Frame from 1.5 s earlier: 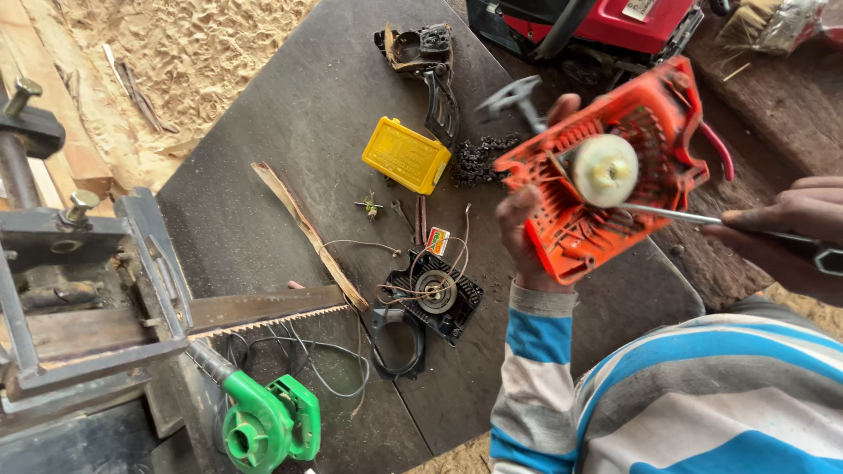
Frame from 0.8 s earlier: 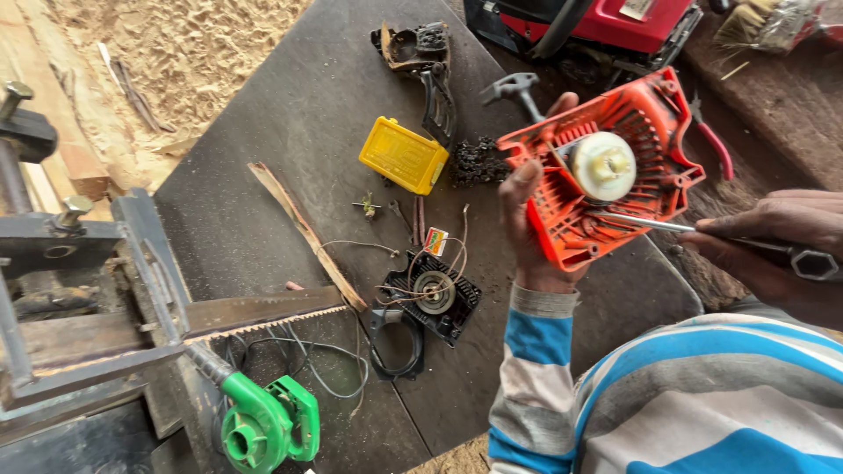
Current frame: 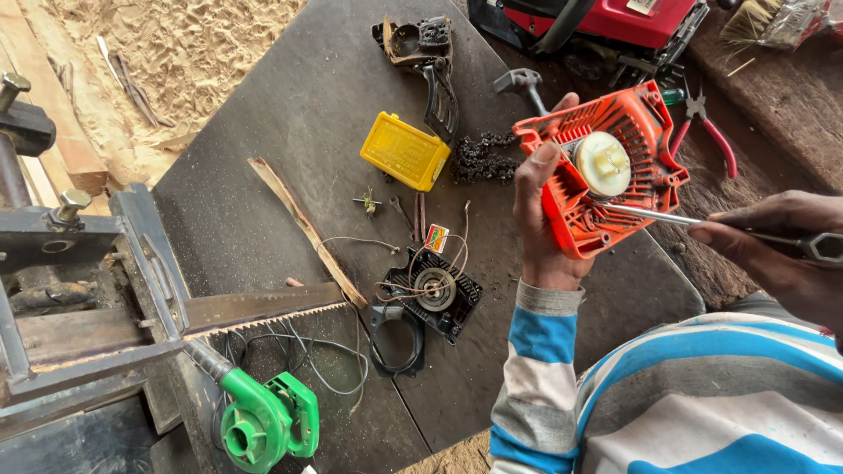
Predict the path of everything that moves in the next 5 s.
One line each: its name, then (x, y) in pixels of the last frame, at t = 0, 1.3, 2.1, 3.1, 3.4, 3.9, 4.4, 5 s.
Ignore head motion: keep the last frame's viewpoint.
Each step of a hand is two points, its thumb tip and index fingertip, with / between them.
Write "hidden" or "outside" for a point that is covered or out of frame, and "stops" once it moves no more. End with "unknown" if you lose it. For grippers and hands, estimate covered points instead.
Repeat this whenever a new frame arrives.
orange recoil starter cover: (599, 170) (610, 169) (615, 173) (613, 176) (624, 176) stops
metal screwdriver-wrench combination tool: (722, 228) (723, 218) (731, 207) (729, 211) (733, 213) (735, 217) (731, 209) (739, 231)
left hand: (541, 150)/(576, 108) (550, 133)/(584, 102) (566, 133)/(605, 102) (570, 145)/(604, 110) (586, 145)/(613, 109) (592, 143)/(610, 104) (601, 159)/(614, 102) (611, 178)/(618, 107)
right hand: (697, 228)/(712, 222) (712, 225)/(724, 207) (724, 216)/(736, 206) (717, 211)/(726, 206) (717, 218)/(734, 207) (711, 237)/(716, 242) (716, 213)/(748, 219) (737, 243)/(753, 241)

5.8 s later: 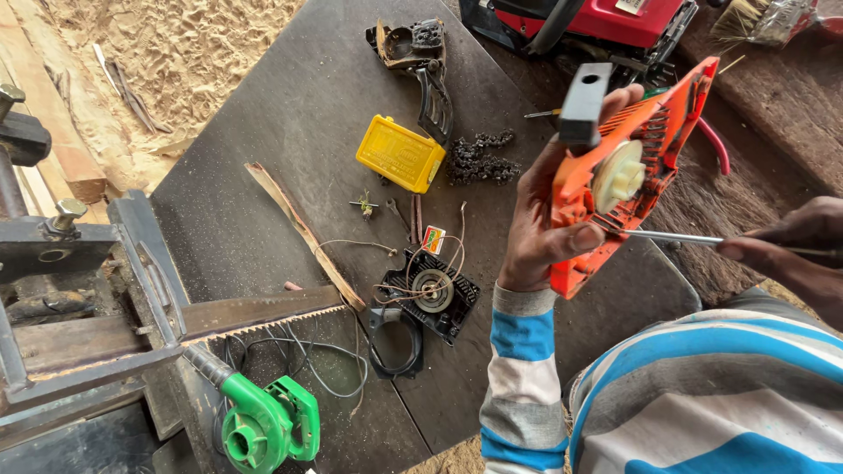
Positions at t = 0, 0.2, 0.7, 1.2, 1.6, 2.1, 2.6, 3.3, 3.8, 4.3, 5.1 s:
left hand: (597, 235)/(603, 122) (592, 231)/(605, 117) (601, 235)/(612, 116) (602, 234)/(617, 120) (594, 231)/(622, 120) (623, 227)/(610, 118) (613, 218)/(596, 120) (575, 233)/(598, 110) (581, 231)/(601, 115) (613, 219)/(609, 115) (609, 227)/(604, 123)
right hand: (730, 250)/(751, 251) (739, 256)/(751, 253) (749, 243)/(773, 251) (752, 225)/(781, 240) (718, 223)/(749, 237) (713, 243)/(726, 243) (727, 253)/(745, 253) (734, 231)/(753, 243) (727, 220)/(719, 222) (747, 243)/(741, 238) (716, 229)/(707, 236)

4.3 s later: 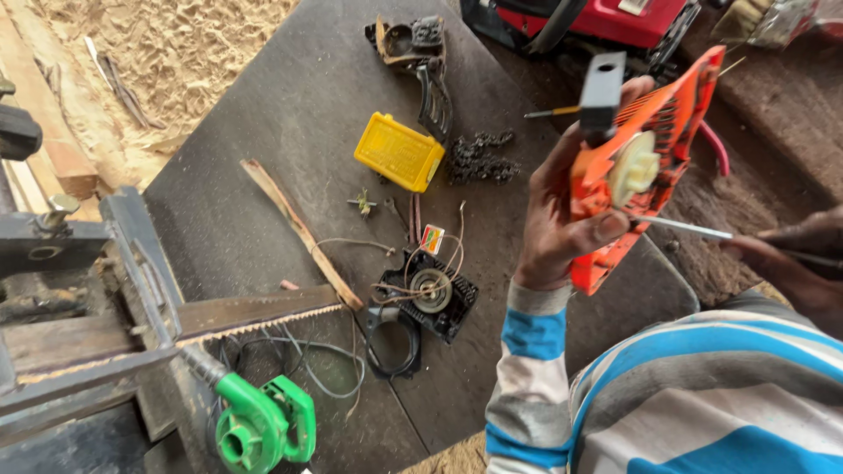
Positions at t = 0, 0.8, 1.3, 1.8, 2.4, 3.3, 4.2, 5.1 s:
orange recoil starter cover: (636, 169) (635, 174) (624, 179) (630, 176) (632, 173) (628, 176) (621, 171) (619, 164)
metal screwdriver-wrench combination tool: (738, 238) (733, 236) (739, 239) (740, 233) (732, 233) (725, 227) (720, 243) (732, 250)
left hand: (619, 220)/(614, 116) (615, 228)/(609, 124) (602, 246)/(606, 120) (609, 244)/(607, 124) (608, 232)/(608, 114) (609, 220)/(609, 121) (596, 199)/(595, 118) (633, 215)/(592, 108)
right hand: (743, 246)/(737, 241) (713, 231)/(704, 239) (710, 219)/(702, 224) (703, 225)/(697, 231) (710, 227)/(708, 220) (721, 235)/(740, 241) (704, 254)/(719, 257) (706, 256)/(718, 278)

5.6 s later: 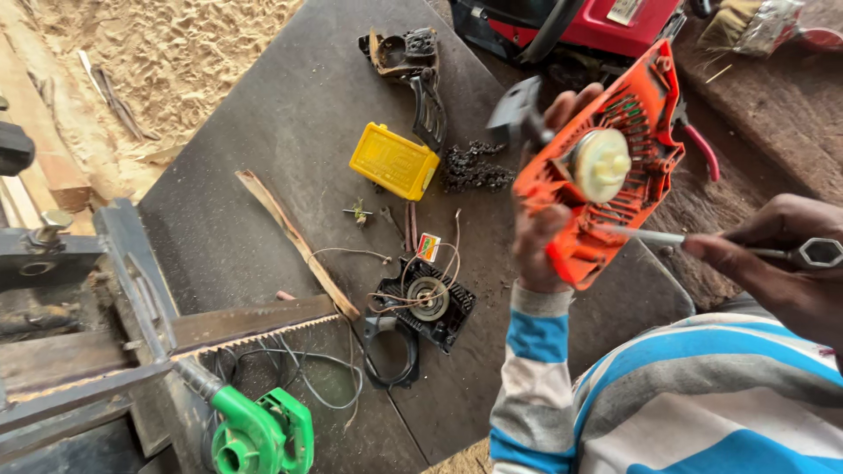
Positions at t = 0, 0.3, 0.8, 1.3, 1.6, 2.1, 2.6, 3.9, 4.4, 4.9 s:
metal screwdriver-wrench combination tool: (714, 244) (714, 237) (722, 227) (723, 221) (743, 219) (729, 213) (747, 210) stops
left hand: (562, 218)/(569, 128) (537, 196)/(563, 154) (557, 181)/(569, 108) (567, 188)/(576, 116) (554, 203)/(576, 117) (569, 190)/(582, 114) (575, 189)/(577, 120) (572, 190)/(577, 115) (582, 191)/(580, 117) (568, 189)/(568, 117)
right hand: (701, 245)/(730, 254) (702, 237)/(731, 246) (708, 242)/(718, 248) (707, 232)/(719, 240) (722, 221)/(738, 230) (724, 231)/(739, 241) (727, 213)/(738, 219) (723, 206)/(749, 220) (726, 214)/(738, 219) (715, 201)/(727, 215)

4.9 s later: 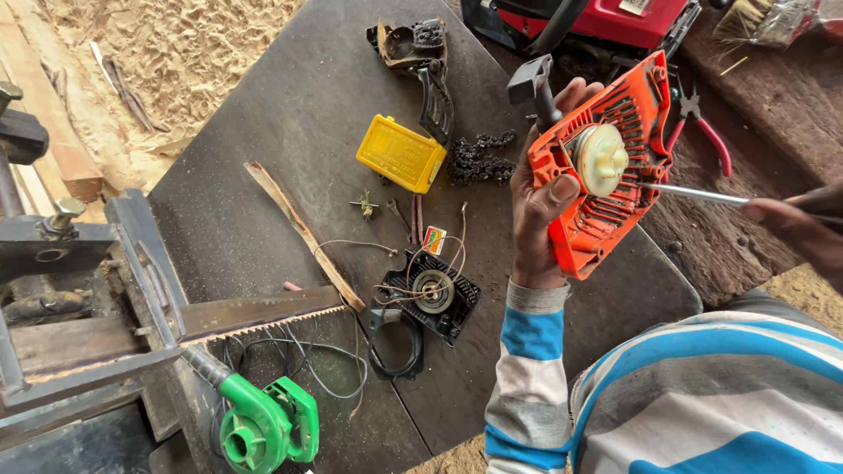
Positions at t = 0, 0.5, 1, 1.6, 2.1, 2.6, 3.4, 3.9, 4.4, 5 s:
orange recoil starter cover: (602, 166) (607, 166) (611, 166) (616, 168) (614, 172) (622, 177) (621, 172) (622, 172) (619, 180) (625, 185)
left hand: (573, 184)/(573, 111) (587, 187)/(580, 109) (598, 188)/(587, 108) (594, 185)/(591, 106) (564, 188)/(594, 106) (566, 176)/(605, 112) (572, 184)/(601, 111) (560, 177)/(601, 118) stops
right hand: (721, 197)/(733, 212) (725, 191)/(745, 200) (739, 196)/(728, 201) (745, 207)/(762, 219) (727, 205)/(747, 201) (672, 198)/(657, 195) (735, 212)/(748, 219) (731, 207)/(748, 216) (692, 182)/(724, 188) (685, 190)/(663, 179)

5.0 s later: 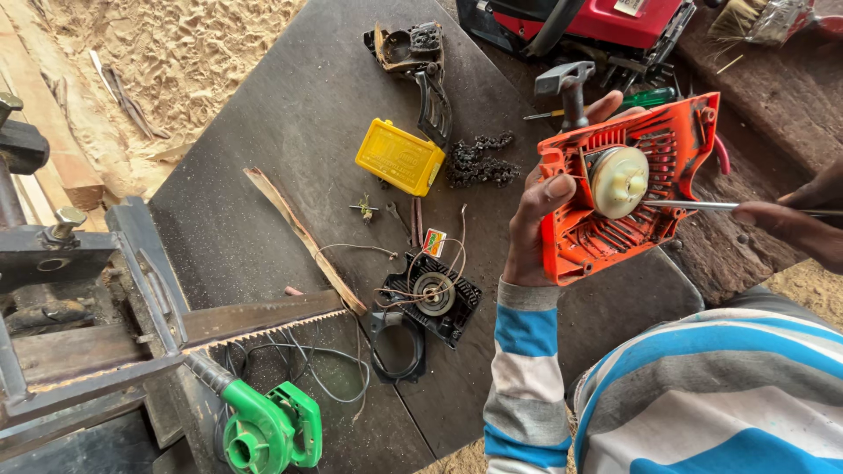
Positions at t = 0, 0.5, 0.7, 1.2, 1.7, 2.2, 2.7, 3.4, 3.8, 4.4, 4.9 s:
orange recoil starter cover: (622, 186) (615, 184) (617, 179) (624, 182) (618, 181) (614, 185) (618, 183) (622, 179) (607, 182) (611, 184) (603, 178)
left hand: (561, 183)/(603, 119) (573, 185)/(601, 115) (584, 187)/(600, 116) (600, 192)/(608, 111) (593, 192)/(601, 115) (591, 192)/(604, 112) (583, 190)/(600, 119) (550, 180)/(599, 122) (525, 183)/(577, 138) (546, 175)/(597, 119) (564, 175)/(590, 105)
right hand: (682, 189)/(661, 178) (699, 187)/(682, 181) (692, 184)/(676, 178) (668, 179)/(654, 180) (689, 182)/(671, 176) (686, 191)/(667, 187) (700, 198)/(693, 196) (688, 209)/(693, 213) (719, 215)/(729, 220) (737, 207)/(758, 207) (738, 215)/(757, 233)

